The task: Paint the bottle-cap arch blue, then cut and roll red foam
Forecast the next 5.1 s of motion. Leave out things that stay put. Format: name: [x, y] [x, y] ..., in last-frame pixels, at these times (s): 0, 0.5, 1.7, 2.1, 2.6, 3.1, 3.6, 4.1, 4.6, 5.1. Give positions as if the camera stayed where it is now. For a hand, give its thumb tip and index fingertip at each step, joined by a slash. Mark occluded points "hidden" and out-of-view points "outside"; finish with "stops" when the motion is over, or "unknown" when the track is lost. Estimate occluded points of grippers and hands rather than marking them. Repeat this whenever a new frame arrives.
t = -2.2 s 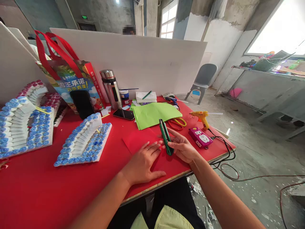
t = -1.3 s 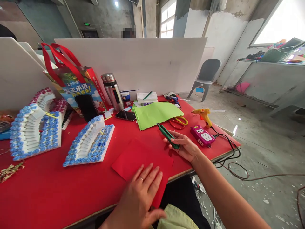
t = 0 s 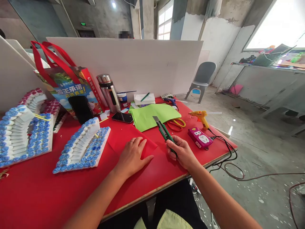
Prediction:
green utility knife: [165, 134] [171, 150] [168, 151] [169, 151] [166, 146] [171, 157] [159, 146] [154, 141] [158, 152] [151, 142]
red foam sheet: [130, 141] [129, 146] [130, 148] [130, 149] [131, 149] [134, 156] [134, 158] [138, 160] [137, 171] [136, 171]
left hand: [152, 155]/[147, 140] [148, 144]/[150, 134] [149, 145]/[144, 133] [149, 146]/[144, 133] [148, 145]/[144, 133] [155, 156]/[146, 138] [154, 156]/[146, 138] [149, 149]/[140, 133] [144, 157]/[138, 139] [144, 157]/[139, 139]
right hand: [168, 140]/[170, 145] [186, 159]/[177, 147] [181, 159]/[172, 148] [182, 157]/[173, 147] [178, 152]/[169, 143] [185, 165]/[175, 152] [170, 150]/[162, 141] [163, 144]/[157, 137] [166, 158]/[160, 147] [157, 147]/[153, 138]

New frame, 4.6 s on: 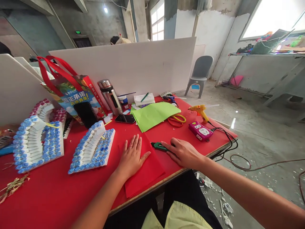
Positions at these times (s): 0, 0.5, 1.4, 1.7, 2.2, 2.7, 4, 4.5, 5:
green utility knife: [160, 147] [154, 139] [155, 116] [154, 114] [162, 106] [164, 109] [160, 118] stops
red foam sheet: [143, 167] [142, 167] [142, 167] [142, 167] [143, 167] [143, 167] [140, 142] [135, 122] [134, 122]
left hand: [149, 153]/[142, 138] [149, 153]/[142, 137] [142, 144]/[151, 140] [141, 145]/[154, 138] [140, 145]/[152, 139] [138, 136]/[139, 130] [121, 128]/[117, 121] [128, 129]/[131, 126] [126, 130]/[128, 126]
right hand: [169, 152]/[162, 143] [160, 143]/[155, 135] [159, 122]/[159, 115] [157, 119]/[157, 113] [163, 109]/[165, 114] [166, 116]/[165, 111] [141, 132]/[142, 135] [137, 132]/[132, 127] [135, 132]/[133, 130]

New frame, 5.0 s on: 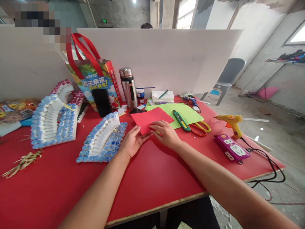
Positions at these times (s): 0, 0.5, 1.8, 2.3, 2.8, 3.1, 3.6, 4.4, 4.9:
red foam sheet: [151, 119] [149, 119] [147, 132] [150, 134] [152, 134] [154, 136] stops
left hand: [142, 126]/[145, 122] [149, 134]/[145, 121] [142, 126]/[138, 116] [141, 145]/[144, 133] [141, 146]/[146, 150] [145, 145]/[146, 148] [145, 141]/[147, 140] [143, 142]/[146, 142] [143, 140]/[144, 139]
right hand: [152, 131]/[149, 128] [155, 130]/[149, 126] [154, 136]/[151, 126] [158, 150]/[153, 146] [158, 149]/[156, 147] [158, 148]/[159, 149] [161, 142]/[161, 145] [156, 141]/[159, 143] [157, 140]/[159, 142]

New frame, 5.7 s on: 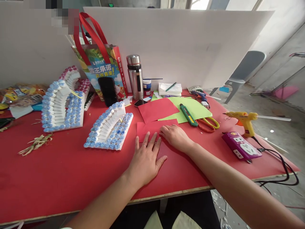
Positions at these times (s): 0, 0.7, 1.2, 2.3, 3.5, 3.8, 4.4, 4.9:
left hand: [165, 156]/[162, 139] [162, 155]/[162, 139] [162, 156]/[160, 138] [169, 154]/[168, 136] [165, 149]/[162, 133] [159, 152]/[151, 133] [153, 152]/[150, 135] [153, 152]/[152, 136]
right hand: [161, 133]/[163, 135] [164, 139]/[157, 131] [157, 162]/[155, 135] [165, 156]/[160, 135] [165, 149]/[168, 131] [164, 150]/[169, 131] [165, 149]/[168, 131] [166, 147]/[168, 131]

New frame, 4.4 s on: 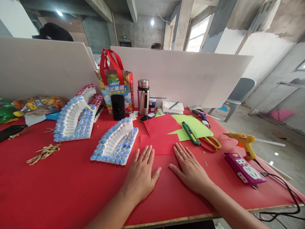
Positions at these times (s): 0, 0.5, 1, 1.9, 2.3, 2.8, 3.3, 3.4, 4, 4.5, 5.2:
red foam sheet: [160, 144] [159, 144] [162, 144] [164, 140] [166, 140] stops
left hand: [159, 169]/[156, 151] [159, 169]/[158, 152] [158, 160]/[159, 153] [160, 148]/[160, 151] [163, 150]/[162, 152] [164, 150]/[164, 154] [157, 149]/[157, 153] [159, 150]/[159, 153] [163, 152]/[161, 156] [160, 151]/[160, 157] [164, 153]/[163, 156]
right hand: [170, 167]/[173, 148] [172, 165]/[173, 148] [180, 161]/[177, 152] [170, 151]/[169, 152] [171, 150]/[171, 153] [169, 150]/[169, 154] [180, 150]/[181, 152] [176, 151]/[176, 152] [169, 153]/[170, 155] stops

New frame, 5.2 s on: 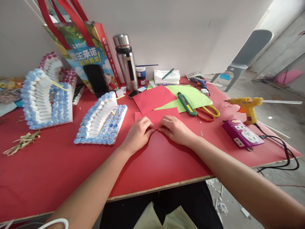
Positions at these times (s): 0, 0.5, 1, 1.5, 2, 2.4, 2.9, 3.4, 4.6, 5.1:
left hand: [153, 129]/[153, 132] [152, 129]/[152, 131] [151, 129]/[150, 131] [149, 129]/[148, 131] [143, 129]/[141, 133] [139, 130]/[137, 133] [137, 131]/[135, 134] [135, 131]/[132, 135] [139, 138]/[146, 132] [156, 147]/[148, 131]
right hand: [160, 128]/[161, 130] [159, 128]/[160, 130] [156, 128]/[160, 129] [153, 128]/[161, 130] [153, 128]/[161, 130] [153, 128]/[161, 130] [154, 128]/[161, 130] [151, 127]/[161, 129] [146, 126]/[160, 129] [147, 126]/[159, 128]

